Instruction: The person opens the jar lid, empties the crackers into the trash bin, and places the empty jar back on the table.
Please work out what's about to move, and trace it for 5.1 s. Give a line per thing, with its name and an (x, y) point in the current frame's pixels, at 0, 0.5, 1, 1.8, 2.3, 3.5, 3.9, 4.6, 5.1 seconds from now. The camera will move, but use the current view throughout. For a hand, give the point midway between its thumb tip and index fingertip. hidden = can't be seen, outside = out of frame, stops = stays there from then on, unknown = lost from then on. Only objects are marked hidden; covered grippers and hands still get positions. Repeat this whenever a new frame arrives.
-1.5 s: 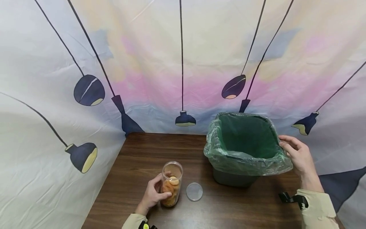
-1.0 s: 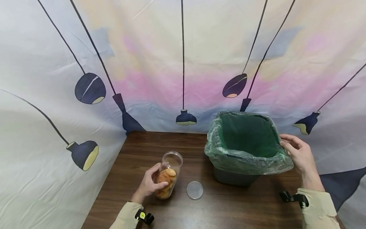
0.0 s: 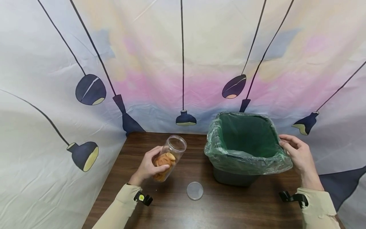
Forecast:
clear plastic jar of crackers: (169, 158) (172, 152) (174, 144) (179, 139) (181, 136) (187, 132) (187, 132) (190, 130) (192, 129)
left hand: (164, 158) (168, 151) (169, 143) (174, 138) (176, 134) (185, 130) (186, 130) (189, 128) (191, 127)

